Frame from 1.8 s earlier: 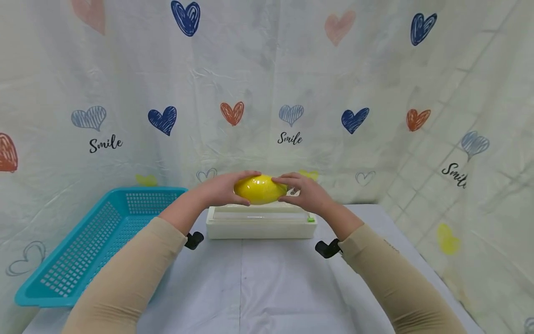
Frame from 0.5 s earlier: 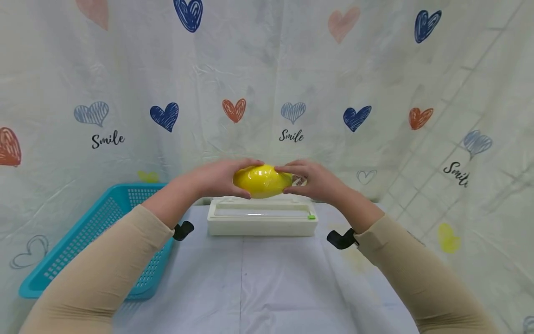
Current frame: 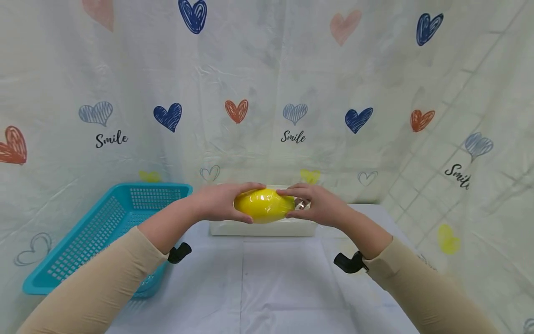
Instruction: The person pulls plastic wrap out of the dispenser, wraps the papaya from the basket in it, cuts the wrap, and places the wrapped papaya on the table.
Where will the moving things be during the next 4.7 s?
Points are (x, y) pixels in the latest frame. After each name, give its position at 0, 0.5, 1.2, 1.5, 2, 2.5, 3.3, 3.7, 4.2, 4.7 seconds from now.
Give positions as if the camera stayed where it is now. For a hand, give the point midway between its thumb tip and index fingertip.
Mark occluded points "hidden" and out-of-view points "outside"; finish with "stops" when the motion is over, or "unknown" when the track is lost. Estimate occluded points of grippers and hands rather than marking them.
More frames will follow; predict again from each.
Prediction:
yellow papaya: (264, 205) (262, 240) (261, 250) (259, 249) (260, 248) (261, 247) (260, 245) stops
clear plastic wrap sheet: (267, 204) (265, 236) (264, 245) (263, 244) (263, 243) (264, 242) (263, 240) (263, 240) (264, 239) (264, 236)
left hand: (267, 206) (265, 240) (264, 249) (260, 248) (260, 251) (261, 249) (259, 250) (257, 248) stops
right hand: (288, 207) (284, 239) (280, 250) (278, 250) (278, 248) (282, 249) (280, 251) (280, 249) (282, 247) (282, 242)

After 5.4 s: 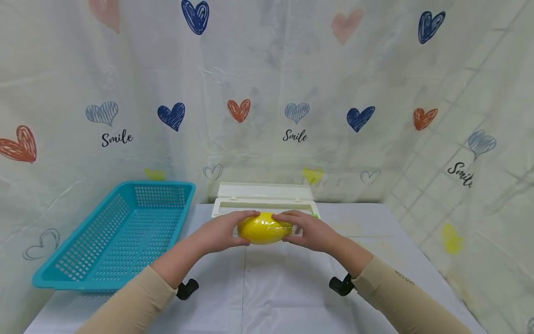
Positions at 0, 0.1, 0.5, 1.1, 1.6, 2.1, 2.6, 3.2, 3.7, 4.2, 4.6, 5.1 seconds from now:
yellow papaya: (264, 228) (265, 225) (267, 210) (268, 193) (268, 184) (267, 187) (267, 227) (265, 256) (264, 253) (264, 253) (264, 254) (268, 257)
clear plastic wrap sheet: (267, 225) (267, 223) (269, 210) (270, 195) (271, 187) (271, 189) (271, 225) (268, 250) (267, 247) (269, 248) (269, 249) (280, 248)
left hand: (261, 230) (262, 227) (263, 212) (266, 194) (265, 184) (265, 187) (265, 228) (262, 256) (259, 253) (258, 252) (258, 253) (266, 233)
right hand: (285, 231) (285, 227) (286, 212) (289, 195) (289, 186) (290, 188) (288, 227) (283, 258) (282, 255) (289, 255) (296, 252) (313, 229)

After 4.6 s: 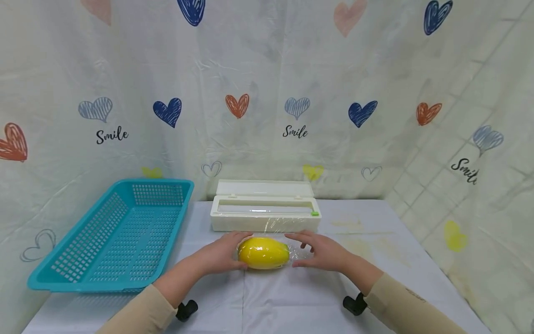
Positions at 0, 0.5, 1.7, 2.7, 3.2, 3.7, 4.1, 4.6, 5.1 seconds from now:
green sliding cutter: (315, 213) (315, 213) (315, 213) (315, 214) (311, 213) (301, 215) (293, 214) (273, 213) (262, 213)
left hand: (258, 252) (266, 232) (320, 214) (322, 218) (316, 216) (307, 215) (300, 216) (280, 216) (269, 215)
right hand: (296, 251) (314, 228) (318, 214) stops

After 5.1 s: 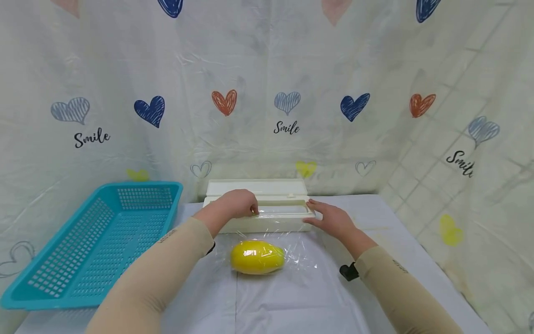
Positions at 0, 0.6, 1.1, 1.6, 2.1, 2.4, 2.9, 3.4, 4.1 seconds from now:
clear plastic wrap sheet: (264, 250) (264, 250) (264, 250) (264, 250) (264, 250) (264, 250) (261, 255) (258, 258) (255, 268)
green sliding cutter: (254, 214) (210, 216) (207, 216) hidden hidden hidden hidden hidden (204, 216)
left hand: (261, 216) (218, 218) (215, 219) (224, 221) (224, 222) (225, 222) (223, 223) (221, 225) (219, 245)

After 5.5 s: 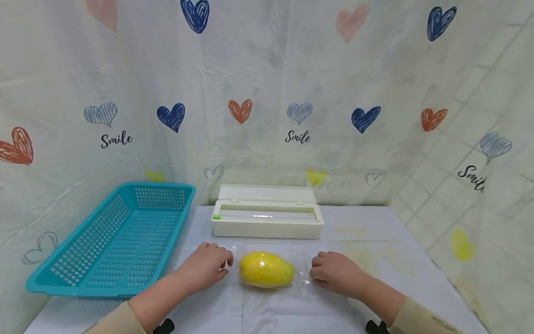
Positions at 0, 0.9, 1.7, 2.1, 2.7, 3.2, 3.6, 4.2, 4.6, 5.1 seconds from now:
clear plastic wrap sheet: (270, 268) (269, 271) (270, 276) (270, 276) (269, 282) (271, 282) (273, 281) (275, 284) (275, 281) (272, 276)
left hand: (234, 272) (254, 269) (257, 257) (251, 271) (264, 265) (263, 258) (262, 276) (273, 313) (275, 302) (271, 290)
right hand: (323, 282) (281, 256) (279, 266) (277, 256) (281, 265) (285, 263) (292, 268) (305, 302) (301, 303) (290, 300)

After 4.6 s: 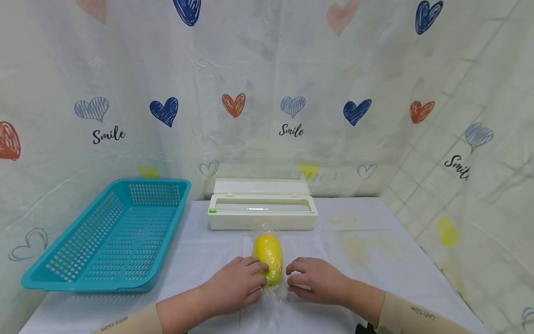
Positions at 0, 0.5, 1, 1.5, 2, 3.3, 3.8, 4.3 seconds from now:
clear plastic wrap sheet: (271, 271) (269, 266) (267, 264) (266, 261) (268, 260) (265, 259) stops
left hand: (272, 291) (268, 280) (266, 278) (269, 275) (271, 272) (267, 255) stops
right hand: (297, 291) (287, 288) (288, 270) (283, 278) (285, 270) (286, 266) (286, 258) (275, 238)

